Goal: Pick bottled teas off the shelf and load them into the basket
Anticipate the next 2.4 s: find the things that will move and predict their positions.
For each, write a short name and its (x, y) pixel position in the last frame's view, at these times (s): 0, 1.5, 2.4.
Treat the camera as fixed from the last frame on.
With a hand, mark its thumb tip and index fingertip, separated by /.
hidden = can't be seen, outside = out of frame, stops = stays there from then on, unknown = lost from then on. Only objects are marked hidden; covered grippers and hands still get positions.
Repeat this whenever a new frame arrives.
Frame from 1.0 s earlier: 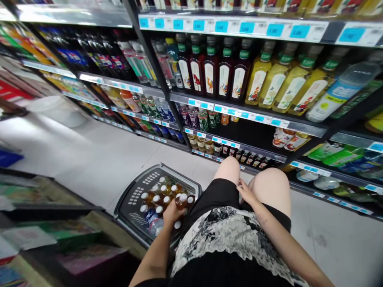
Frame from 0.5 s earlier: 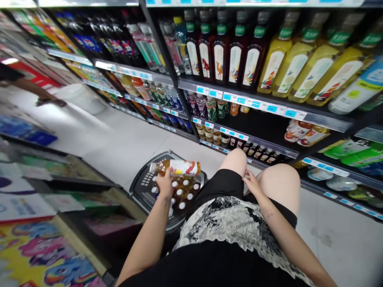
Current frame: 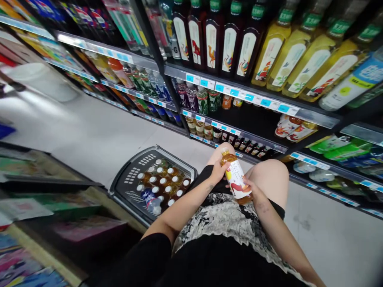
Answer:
left hand: (231, 162)/(231, 157) (230, 164)/(229, 156) (235, 169)/(230, 156)
right hand: (242, 178)/(231, 176) (229, 182)/(229, 172) (230, 182)/(230, 173)

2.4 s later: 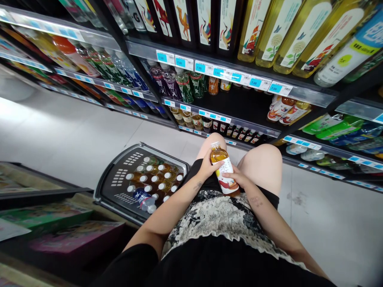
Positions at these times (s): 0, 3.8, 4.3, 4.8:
left hand: (225, 162)/(220, 148) (266, 108)/(262, 100) unknown
right hand: (221, 175)/(221, 165) (203, 163)/(211, 152) unknown

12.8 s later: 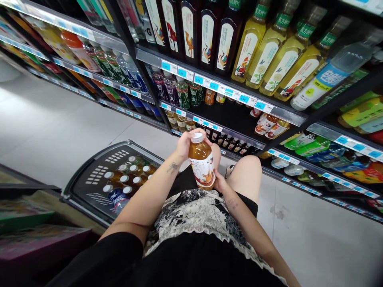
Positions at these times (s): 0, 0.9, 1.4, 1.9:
amber tea bottle with white label: (202, 162) (206, 163) (209, 161) (213, 156)
left hand: (196, 136)/(204, 138) (204, 132)/(208, 139) (211, 143)/(209, 145) (219, 156)/(212, 146)

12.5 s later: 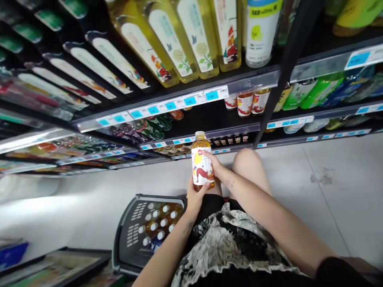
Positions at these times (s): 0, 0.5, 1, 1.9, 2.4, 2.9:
amber tea bottle with white label: (202, 163) (208, 186) (220, 188) (216, 190) stops
left hand: (207, 182)/(199, 171) (211, 210)/(214, 186) (225, 215)/(225, 188) (217, 215)/(222, 193) (215, 216)/(222, 194) (215, 222)/(223, 194)

